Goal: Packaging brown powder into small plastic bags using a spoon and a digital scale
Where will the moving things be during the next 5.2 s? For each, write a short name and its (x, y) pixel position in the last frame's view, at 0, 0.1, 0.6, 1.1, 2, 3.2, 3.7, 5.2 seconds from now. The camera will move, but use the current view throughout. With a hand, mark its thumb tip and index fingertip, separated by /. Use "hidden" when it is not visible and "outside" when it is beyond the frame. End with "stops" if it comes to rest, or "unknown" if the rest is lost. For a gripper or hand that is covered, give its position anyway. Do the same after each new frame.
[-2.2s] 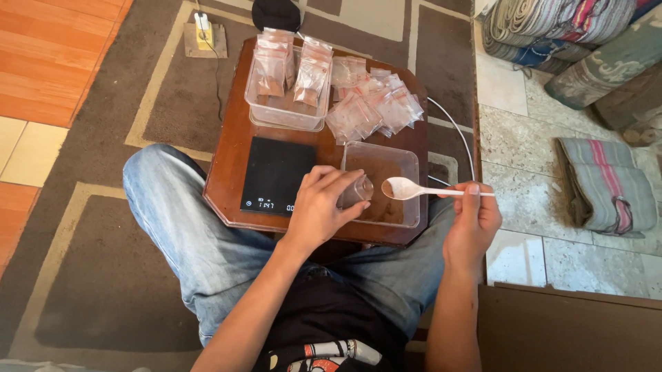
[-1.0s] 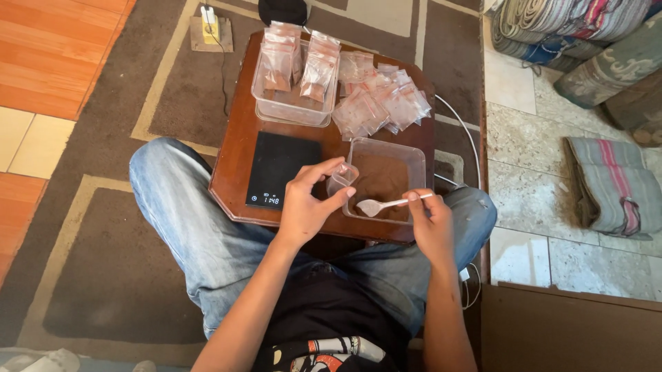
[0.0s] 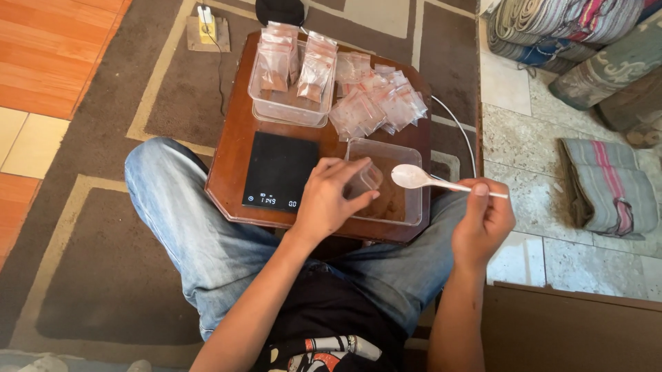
white plastic spoon: (433, 182) (420, 187) (395, 201) (440, 186) (387, 203) (388, 197) (414, 199) (395, 203)
small clear zip bag: (364, 180) (358, 175) (357, 182) (370, 187) (358, 183) (348, 178) (360, 187) (353, 182)
left hand: (371, 195)/(367, 162) (369, 191)/(360, 155) (367, 197)/(362, 162) (374, 201)/(375, 169) (367, 199)/(362, 164) (361, 194)/(350, 158) (372, 201)/(369, 167) (364, 194)/(358, 161)
right hand: (482, 184)/(466, 186) (457, 187)/(446, 192) (422, 191)/(411, 194) (492, 187)/(475, 190) (408, 193)/(400, 198) (412, 196)/(405, 195) (453, 196)/(440, 197) (425, 197)/(413, 199)

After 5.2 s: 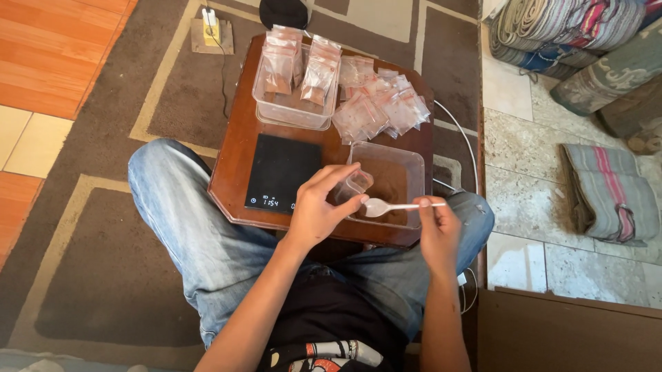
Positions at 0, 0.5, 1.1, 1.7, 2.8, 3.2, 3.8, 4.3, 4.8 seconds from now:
white plastic spoon: (395, 207) (434, 192) (394, 200) (403, 205) (382, 208) (403, 203) (412, 194) (388, 196) (393, 206)
small clear zip bag: (354, 186) (375, 190) (346, 173) (358, 187) (337, 172) (354, 188) (368, 195) (328, 170) (350, 185)
left hand: (364, 197)/(359, 165) (380, 201)/(382, 170) (362, 184)/(354, 153) (372, 202)/(365, 165) (352, 181)/(333, 149) (370, 201)/(358, 158) (379, 207)/(380, 171) (342, 176)/(321, 144) (366, 199)/(354, 159)
right hand: (425, 201)/(413, 203) (480, 196)/(464, 198) (420, 197)/(414, 197) (438, 199)/(426, 201) (405, 196)/(396, 199) (439, 196)/(425, 199) (450, 196)/(438, 199) (411, 192)/(404, 193) (425, 199)/(412, 201)

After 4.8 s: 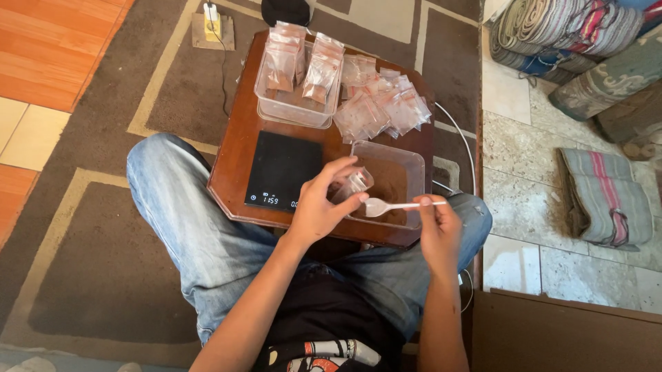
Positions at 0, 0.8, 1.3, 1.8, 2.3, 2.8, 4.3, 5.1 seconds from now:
white plastic spoon: (394, 206) (424, 196) (388, 198) (409, 202) (409, 196) (396, 201) (402, 203) (415, 215)
small clear zip bag: (353, 184) (368, 191) (357, 183) (359, 190) (365, 195) (364, 193) (355, 175) (371, 198)
left hand: (368, 198)/(357, 157) (376, 206)/(379, 170) (368, 199)/(363, 159) (368, 203)/(370, 166) (370, 208)/(377, 174) (372, 207)/(377, 168) (366, 188)/(351, 144) (387, 211)/(370, 164)
right hand: (426, 199)/(413, 201) (469, 202)/(450, 200) (408, 196)/(399, 197) (444, 202)/(432, 203) (445, 193)/(432, 196) (419, 195)/(413, 197) (429, 203)/(421, 204) (369, 219)/(380, 212)

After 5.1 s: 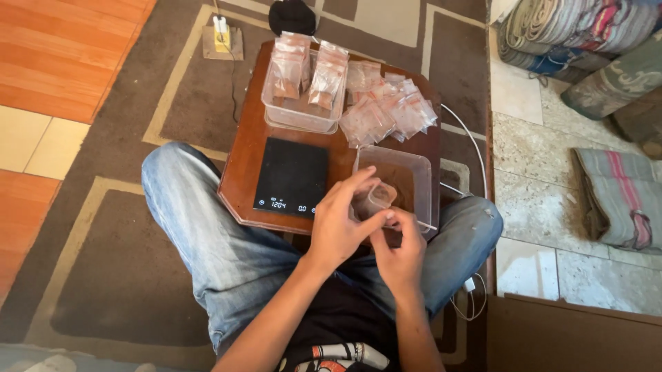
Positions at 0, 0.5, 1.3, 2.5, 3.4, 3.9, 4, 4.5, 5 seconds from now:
white plastic spoon: (418, 221) (418, 221) (418, 221) (418, 221) (401, 215) (413, 207) (408, 203) (411, 206) (449, 185)
small clear zip bag: (374, 199) (364, 199) (354, 202) (351, 233) (317, 211) (321, 210) (324, 214) (351, 204) (374, 186)
left hand: (390, 212)/(372, 165) (346, 198)/(342, 173) (373, 219)/(356, 178) (345, 244)/(372, 197) (290, 200)/(343, 193) (303, 205)/(347, 193) (313, 208)/(347, 193) (361, 220)/(358, 188) (384, 198)/(375, 169)
right hand: (374, 220)/(384, 213) (383, 207)/(376, 207) (360, 224)/(365, 215) (365, 232)/(351, 237) (410, 222)/(416, 222) (423, 210)/(421, 216) (419, 207)/(415, 211) (427, 205)/(419, 210) (463, 197)/(451, 195)

